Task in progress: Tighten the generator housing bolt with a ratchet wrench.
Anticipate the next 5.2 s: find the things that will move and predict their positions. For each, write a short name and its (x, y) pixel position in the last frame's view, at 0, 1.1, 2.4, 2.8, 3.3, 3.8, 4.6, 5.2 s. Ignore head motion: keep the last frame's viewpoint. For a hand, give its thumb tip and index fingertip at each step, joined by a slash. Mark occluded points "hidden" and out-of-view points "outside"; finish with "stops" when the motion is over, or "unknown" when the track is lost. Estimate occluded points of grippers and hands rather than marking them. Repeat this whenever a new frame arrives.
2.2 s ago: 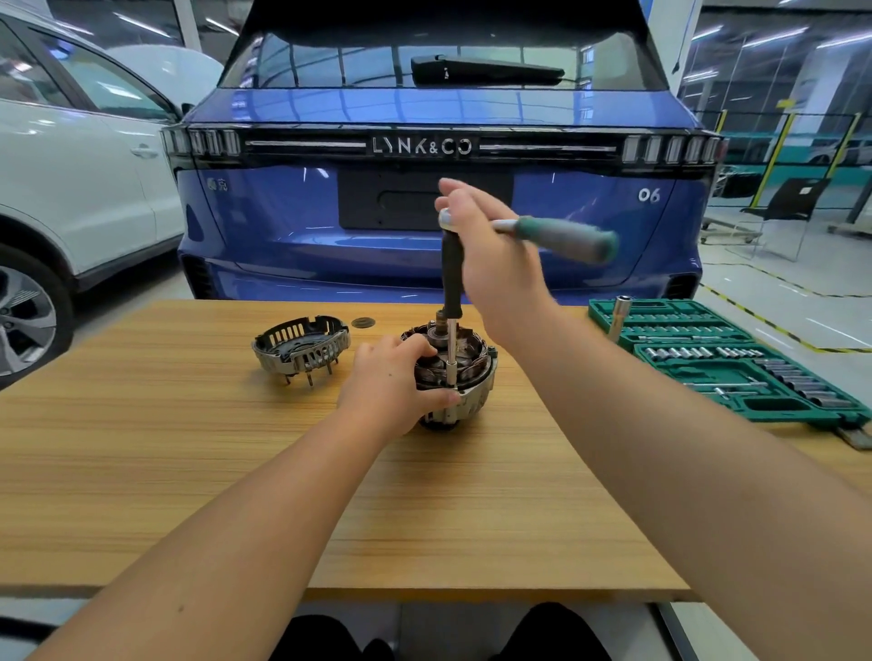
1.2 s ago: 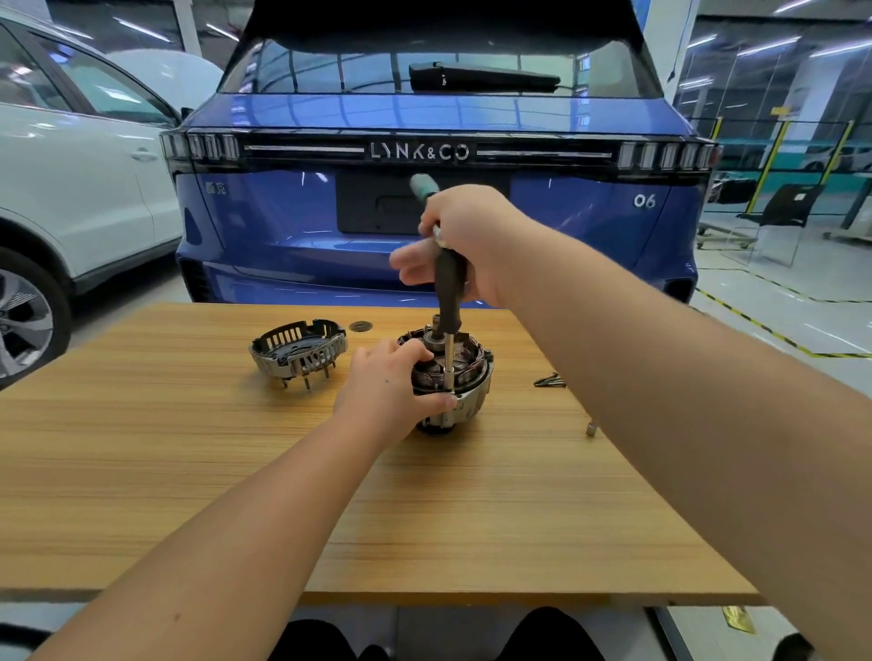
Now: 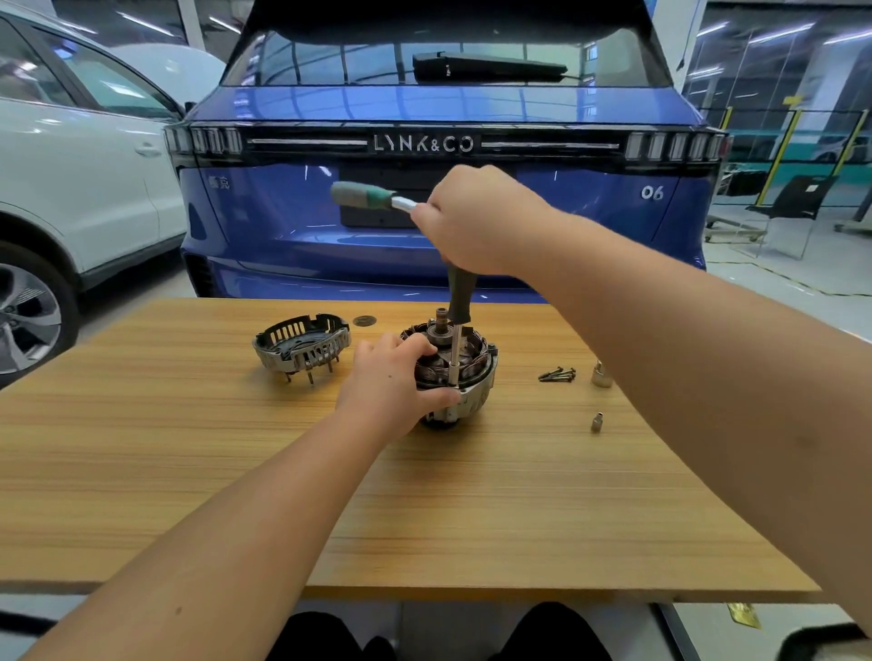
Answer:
green-handled ratchet wrench with socket extension: (444, 222) (435, 224) (459, 225) (438, 226) (487, 223) (457, 223) (468, 220) (453, 225)
right hand: (422, 202)/(448, 239) (402, 218)/(425, 222) (447, 227)/(439, 195) (419, 214)/(434, 248) (477, 196)/(460, 213) (460, 185)/(436, 202) (468, 195)/(444, 213) (453, 194)/(439, 233)

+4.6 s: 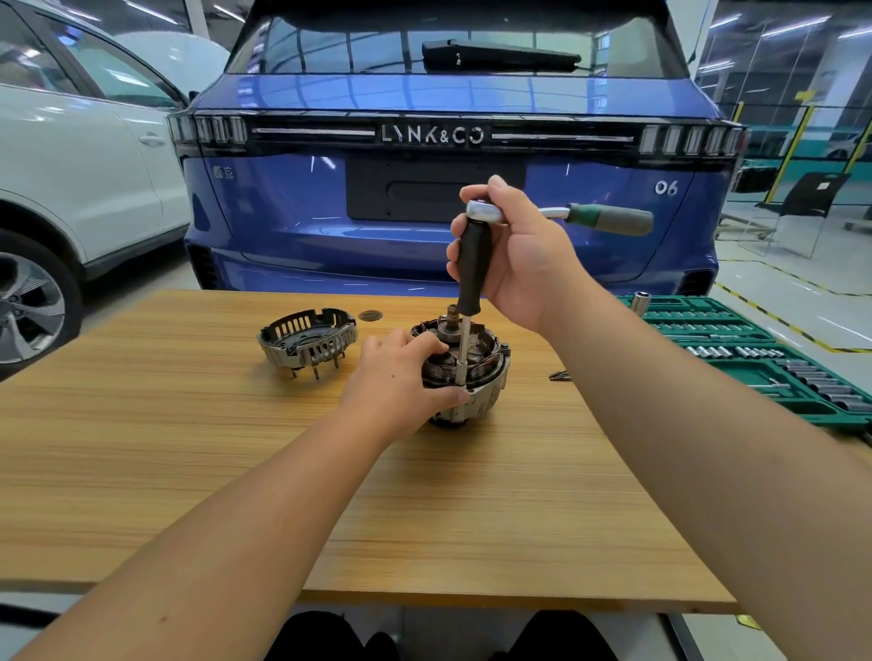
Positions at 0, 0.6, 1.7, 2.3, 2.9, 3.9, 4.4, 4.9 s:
green-handled ratchet wrench with socket extension: (485, 213) (470, 218) (476, 218) (472, 212) (482, 215) (451, 225) (471, 217) (480, 213)
right hand: (486, 186)/(460, 205) (471, 185)/(455, 226) (448, 202)/(448, 205) (465, 186)/(461, 202) (470, 207)/(463, 217) (436, 227)/(407, 191) (438, 189)/(436, 214) (499, 178)/(498, 179)

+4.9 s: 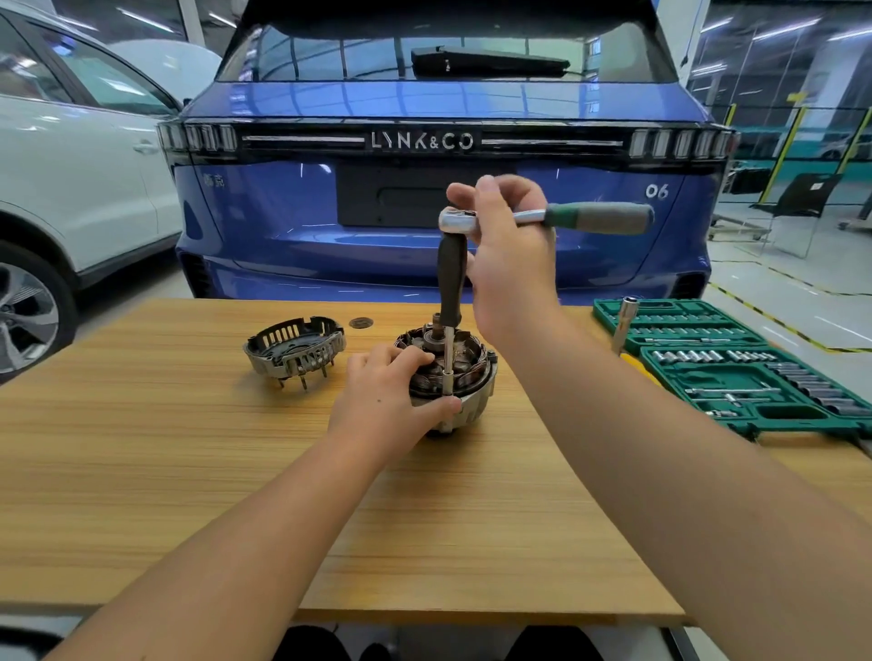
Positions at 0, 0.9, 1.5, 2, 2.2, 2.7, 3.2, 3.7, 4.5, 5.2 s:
green-handled ratchet wrench with socket extension: (461, 222) (438, 229) (451, 227) (438, 234) (433, 233) (471, 223) (437, 243) (457, 219) (457, 230) (471, 227)
left hand: (458, 393)/(428, 347) (450, 394)/(427, 345) (454, 394)/(427, 349) (462, 398)/(445, 358) (461, 393)/(452, 360) (460, 391)/(454, 367) stops
right hand: (478, 187)/(477, 188) (411, 226)/(413, 236) (466, 195)/(459, 201) (409, 241)/(398, 193) (404, 230)/(380, 189) (458, 198)/(450, 202) (424, 225)/(409, 215) (413, 199)/(449, 238) (454, 214)/(433, 210) (463, 216)/(455, 207)

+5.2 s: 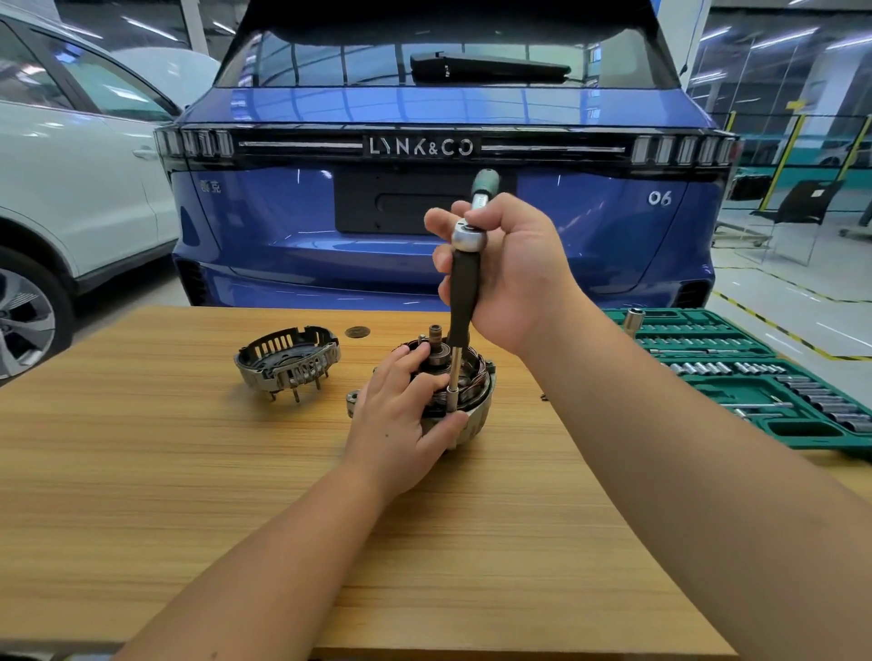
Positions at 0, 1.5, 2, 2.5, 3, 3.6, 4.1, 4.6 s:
green-handled ratchet wrench with socket extension: (469, 237) (458, 233) (489, 240) (503, 230) (461, 234) (463, 230) (489, 231) (450, 238)
right hand: (460, 225)/(451, 216) (456, 212)/(449, 189) (539, 207)/(439, 222) (470, 237)/(457, 224) (469, 218)/(443, 211) (426, 257)/(434, 204) (450, 222)/(454, 237) (457, 251)/(429, 212)

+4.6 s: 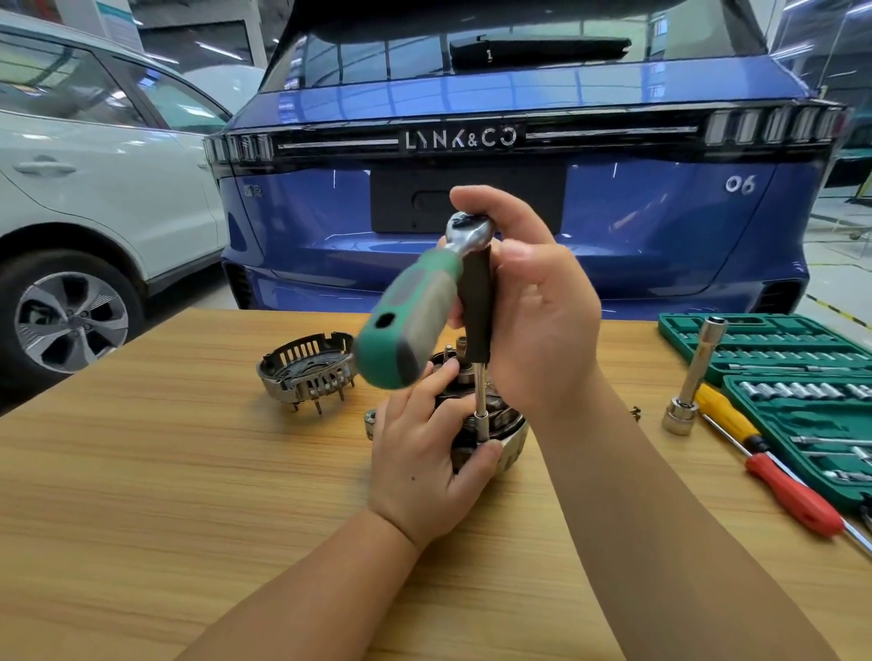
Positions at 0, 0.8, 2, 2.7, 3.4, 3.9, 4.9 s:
green-handled ratchet wrench with socket extension: (470, 233) (476, 235) (508, 229) (511, 231) (497, 227) (517, 228) (535, 223)
right hand: (479, 249)/(443, 200) (467, 255)/(443, 203) (462, 222)/(465, 225) (524, 213)/(470, 190) (448, 258)/(461, 192) (469, 216)/(474, 215) (480, 219)/(486, 241)

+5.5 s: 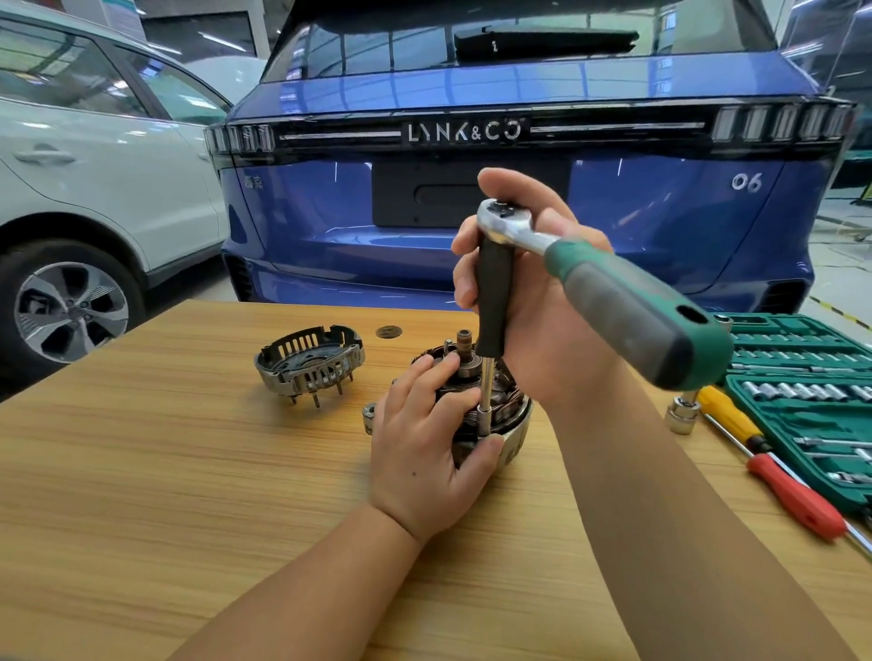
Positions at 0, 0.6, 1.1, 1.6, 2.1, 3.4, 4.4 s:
green-handled ratchet wrench with socket extension: (507, 225) (512, 225) (541, 216) (491, 224) (531, 214) (490, 228) (496, 227)
right hand: (493, 215)/(471, 179) (452, 243)/(467, 172) (479, 213)/(485, 227) (481, 255)/(460, 178) (474, 223)/(487, 180) (455, 239)/(442, 179) (527, 217)/(456, 180)

